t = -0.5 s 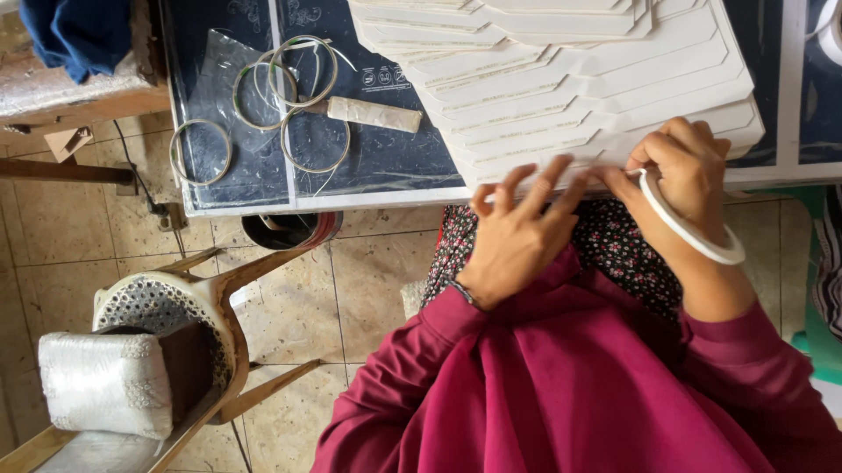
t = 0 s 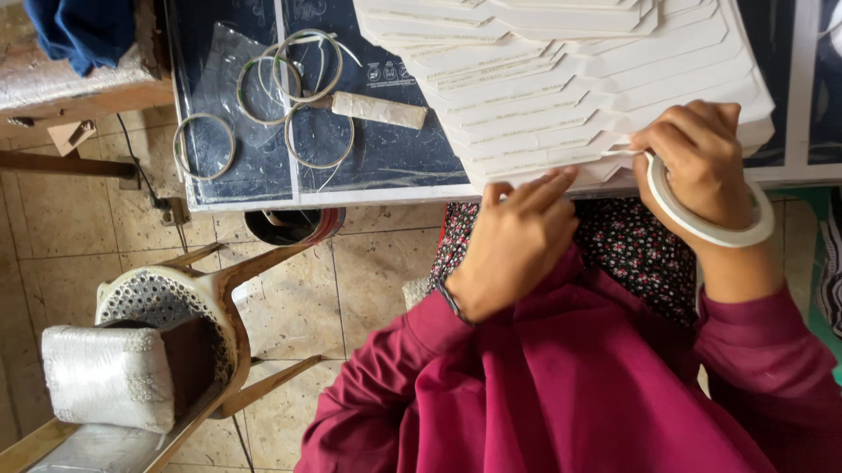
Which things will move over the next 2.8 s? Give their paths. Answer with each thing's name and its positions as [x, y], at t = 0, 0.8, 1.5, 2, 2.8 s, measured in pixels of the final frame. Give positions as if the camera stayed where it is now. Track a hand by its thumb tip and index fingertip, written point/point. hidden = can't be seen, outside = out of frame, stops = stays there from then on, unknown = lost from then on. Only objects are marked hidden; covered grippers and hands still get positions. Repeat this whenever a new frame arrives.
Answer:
roll of thin white tape: [708, 204] [687, 218] [690, 210] [704, 217] [707, 230]
left hand: [576, 218]/[564, 220] [535, 132]/[536, 129] [488, 192]/[480, 186] [580, 211]/[603, 182] [592, 157]/[577, 153]
right hand: [654, 141]/[640, 152] [582, 175]/[582, 197] [598, 162]/[625, 173] [604, 172]/[640, 170] [646, 149]/[651, 154]

